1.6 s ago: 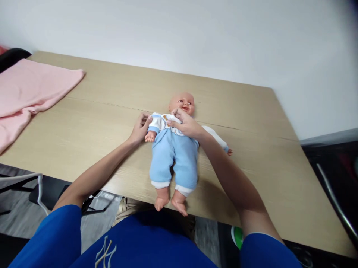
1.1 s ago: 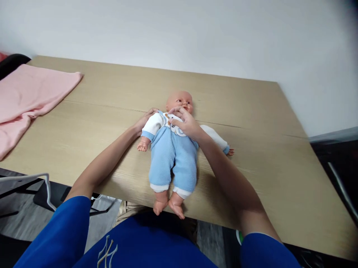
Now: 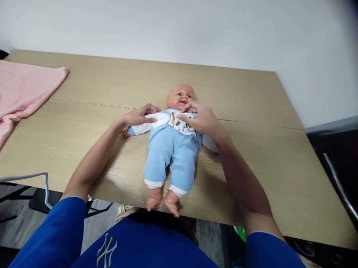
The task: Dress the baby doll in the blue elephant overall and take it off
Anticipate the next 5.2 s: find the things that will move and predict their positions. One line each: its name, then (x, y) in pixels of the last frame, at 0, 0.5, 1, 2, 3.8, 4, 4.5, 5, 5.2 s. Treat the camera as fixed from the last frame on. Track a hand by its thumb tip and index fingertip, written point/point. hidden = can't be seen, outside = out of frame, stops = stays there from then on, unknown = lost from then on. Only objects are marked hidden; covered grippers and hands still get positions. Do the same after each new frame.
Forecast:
left hand: (157, 123)/(156, 114) (147, 129)/(140, 120) (199, 126)/(201, 117) (215, 129)/(205, 126) (188, 114)/(194, 111) (185, 114)/(193, 109) (192, 116)/(195, 112) stops
right hand: (177, 116)/(182, 114) (212, 139)/(213, 132) (223, 140)/(237, 126) (198, 135)/(196, 125) unknown

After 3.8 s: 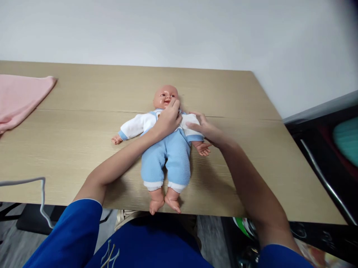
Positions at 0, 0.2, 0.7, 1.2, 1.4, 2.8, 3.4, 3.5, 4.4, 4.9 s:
left hand: (177, 115)/(182, 111) (175, 114)/(181, 109) (181, 116)/(183, 112) (183, 115)/(183, 112) (184, 115)/(183, 113) (149, 126)/(145, 131) (148, 128)/(142, 131) (148, 127)/(142, 131) (149, 185)/(149, 169) (154, 205)/(149, 183)

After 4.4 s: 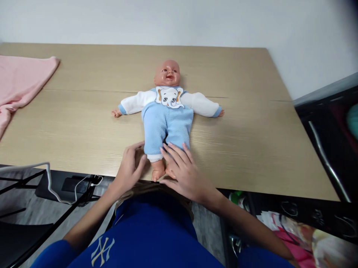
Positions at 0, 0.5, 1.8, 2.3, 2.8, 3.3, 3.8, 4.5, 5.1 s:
blue elephant overall: (168, 123) (167, 125) (167, 126) (166, 126) (167, 126) (167, 127) (168, 128) stops
left hand: (146, 157)/(146, 142) (151, 175)/(145, 154) (169, 171)/(170, 155) (169, 171)/(168, 156) (156, 163)/(154, 148) (144, 111)/(145, 117) (148, 115)/(147, 112) (148, 111)/(145, 114) (149, 106)/(144, 112)
right hand: (157, 180)/(159, 148) (156, 172)/(159, 151) (178, 161)/(181, 157) (183, 161)/(185, 158) (190, 167)/(190, 161) (189, 115)/(185, 112) (188, 114)/(190, 112) (191, 111)/(193, 111) (191, 111)/(193, 112)

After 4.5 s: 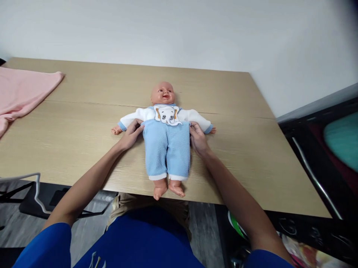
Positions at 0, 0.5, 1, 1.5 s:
left hand: (145, 125)/(143, 127) (146, 120)/(141, 125) (145, 122)/(143, 125) (148, 117)/(148, 115)
right hand: (186, 126)/(187, 126) (186, 126)/(188, 126) (186, 127)/(188, 127) (194, 127)/(201, 118)

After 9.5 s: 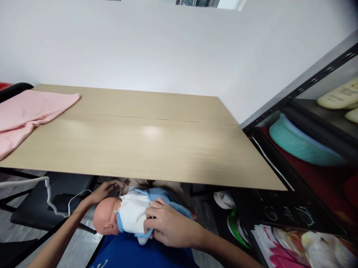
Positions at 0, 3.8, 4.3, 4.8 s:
baby doll in white onesie: (140, 213) (147, 212) stops
blue elephant overall: (165, 202) (187, 214) (231, 222) (216, 196)
left hand: (126, 182)/(127, 183) (139, 186)/(138, 183) stops
right hand: (149, 233)/(147, 235) (206, 211)/(208, 212) (259, 223)/(265, 231) (194, 192)/(194, 193)

